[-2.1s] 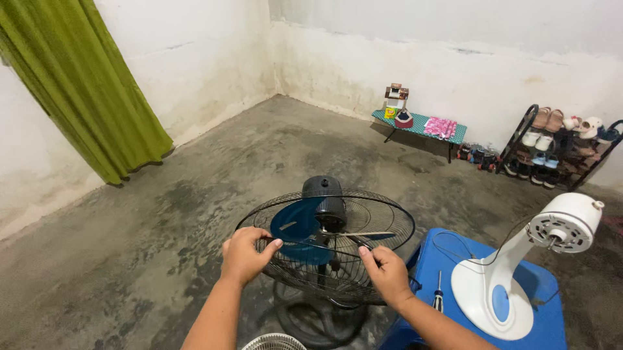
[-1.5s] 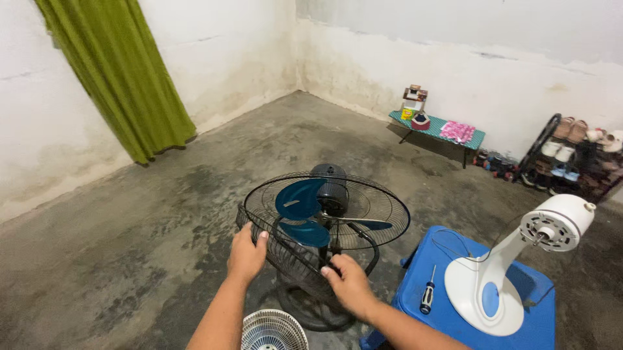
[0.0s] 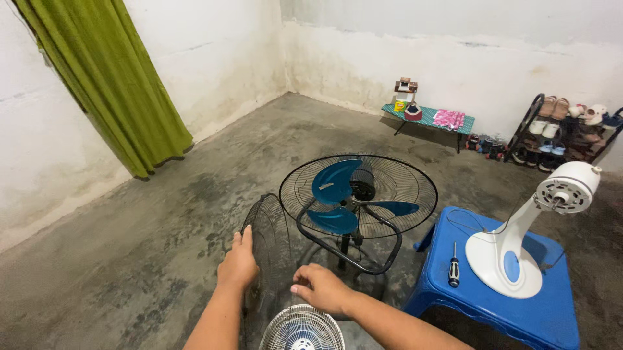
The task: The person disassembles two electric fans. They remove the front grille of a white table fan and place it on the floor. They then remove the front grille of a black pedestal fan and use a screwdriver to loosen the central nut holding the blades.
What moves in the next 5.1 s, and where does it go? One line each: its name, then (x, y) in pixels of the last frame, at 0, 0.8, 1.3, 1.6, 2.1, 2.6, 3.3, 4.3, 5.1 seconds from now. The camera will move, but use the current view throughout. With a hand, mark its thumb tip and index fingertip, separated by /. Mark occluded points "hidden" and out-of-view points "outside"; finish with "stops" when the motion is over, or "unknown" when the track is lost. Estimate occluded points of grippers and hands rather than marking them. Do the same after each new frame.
black wire front fan grille: (265, 267) (266, 271) (278, 276) (280, 279) (298, 294) (314, 322) outside outside outside
left hand: (249, 269)/(246, 226) (254, 251)/(234, 228) (252, 243)/(232, 226) (261, 246)/(245, 232) (281, 290)/(263, 262) (288, 329)/(274, 307) outside outside outside
right hand: (293, 291)/(297, 282) (296, 276)/(301, 270) (288, 305)/(292, 278) (306, 296)/(305, 288) (331, 291)/(329, 283) (344, 312)/(340, 302) outside/(368, 338) outside outside

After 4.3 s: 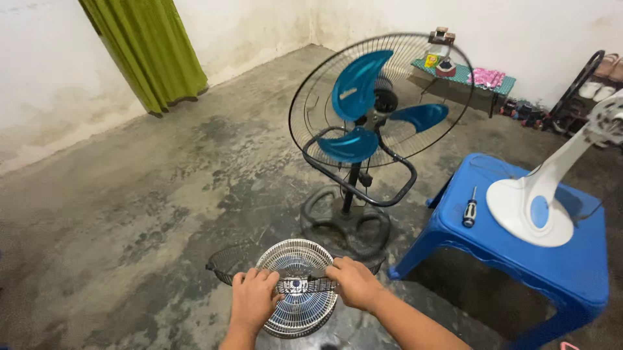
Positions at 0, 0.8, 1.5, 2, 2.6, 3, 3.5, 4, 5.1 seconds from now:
black wire front fan grille: (297, 277) (299, 259) (300, 264) (300, 265) (298, 267) (289, 256) stops
left hand: (283, 297)/(277, 275) (287, 302)/(283, 300) (285, 327)/(281, 322) (275, 322)/(277, 321) (282, 304)/(279, 297) (294, 294)/(290, 280) (314, 284)/(311, 268) (325, 274)/(322, 256) (380, 245)/(379, 224)
right hand: (338, 287)/(329, 277) (325, 300)/(324, 297) (326, 319)/(323, 318) (332, 327)/(327, 322) (325, 306)/(324, 287) (330, 294)/(334, 273) (344, 290)/(350, 269) (353, 282)/(360, 261) (407, 250)/(420, 234)

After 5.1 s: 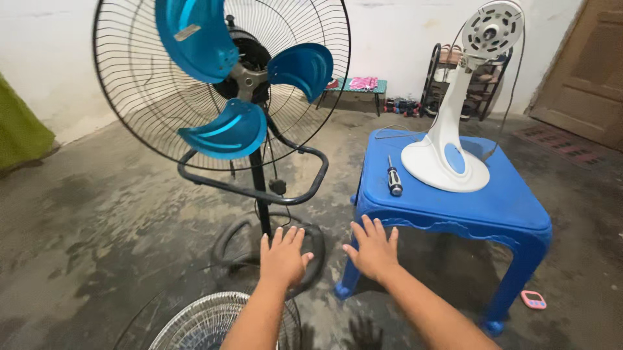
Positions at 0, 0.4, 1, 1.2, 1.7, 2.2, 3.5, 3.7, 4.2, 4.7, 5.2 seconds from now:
screwdriver with white and dark handle: (393, 179) (393, 179) (396, 171) (396, 171) (335, 137) (302, 138) (236, 82) (240, 83) (255, 80) (267, 78) (273, 73)
teal three-blade fan propeller: (247, 81) (247, 81) (247, 81) (247, 81) (247, 81) (247, 81) (251, 87) (250, 87) (247, 92) (248, 95) (248, 97)
left hand: (310, 256)/(300, 228) (344, 225)/(336, 201) (366, 198)/(357, 180) (368, 192)/(360, 177) (340, 149)/(331, 159) (302, 163)/(300, 165) (243, 121)/(238, 122) (249, 120)/(243, 123) (259, 105)/(258, 111) (264, 93)/(269, 101) (267, 95)/(272, 102)
right hand: (346, 249)/(355, 224) (368, 219)/(380, 197) (384, 203)/(387, 199) (387, 198)/(387, 193) (331, 171)/(335, 169) (308, 119)/(306, 120) (290, 92)/(295, 81) (290, 93)/(294, 82) (273, 99)/(272, 80) (272, 108)/(268, 85) (271, 114)/(267, 91)

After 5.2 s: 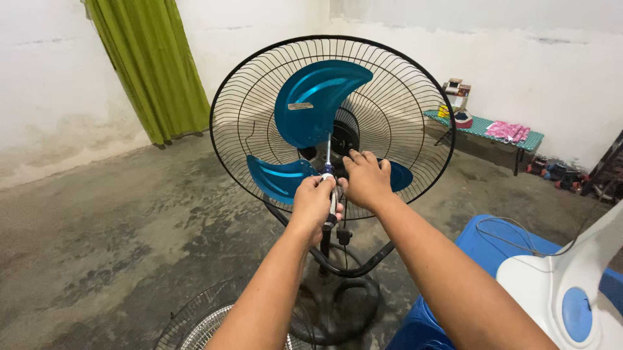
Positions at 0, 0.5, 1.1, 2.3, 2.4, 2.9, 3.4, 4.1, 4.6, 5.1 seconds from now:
left hand: (332, 177)/(337, 182) (329, 177)/(333, 180) (329, 176)/(334, 180) (329, 177)/(333, 184) (329, 177)/(331, 186) (328, 170)/(332, 176) (322, 158)/(328, 168) (315, 168)/(328, 175) (336, 168)/(340, 176) (331, 164)/(339, 172)
right hand: (341, 182)/(346, 158) (343, 184)/(346, 159) (341, 185)/(345, 160) (357, 178)/(346, 162) (357, 175)/(346, 162) (357, 174)/(346, 161) (357, 176)/(346, 162) (356, 170)/(347, 159) (358, 176)/(351, 161) (335, 155)/(332, 171)

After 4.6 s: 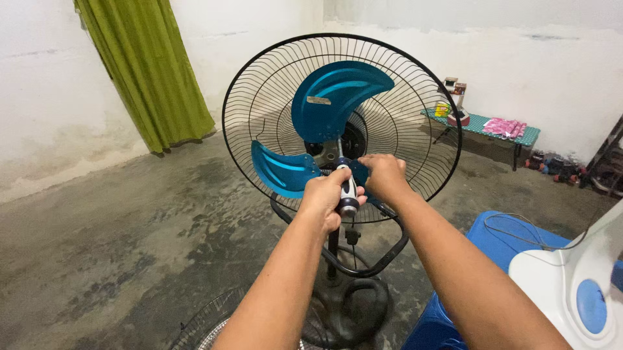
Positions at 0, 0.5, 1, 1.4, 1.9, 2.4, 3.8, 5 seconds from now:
left hand: (348, 171)/(352, 178) (342, 167)/(351, 174) (364, 188)/(355, 188) (343, 179)/(350, 183) (360, 187)/(353, 189) (349, 181)/(352, 185) (371, 195)/(362, 192) (366, 194)/(357, 195)
right hand: (368, 178)/(359, 162) (345, 157)/(343, 174) (338, 162)/(341, 169) (345, 164)/(339, 169) (337, 162)/(341, 167) (346, 163)/(341, 166) stops

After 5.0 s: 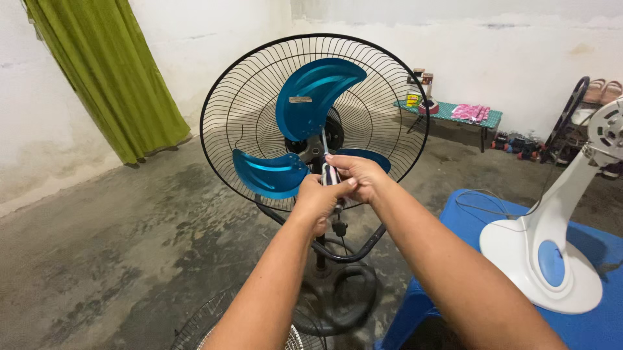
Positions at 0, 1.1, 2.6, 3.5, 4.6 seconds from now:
left hand: (354, 182)/(346, 184) (342, 180)/(342, 185) (348, 173)/(346, 178) (331, 185)/(317, 178) (332, 182)/(320, 179)

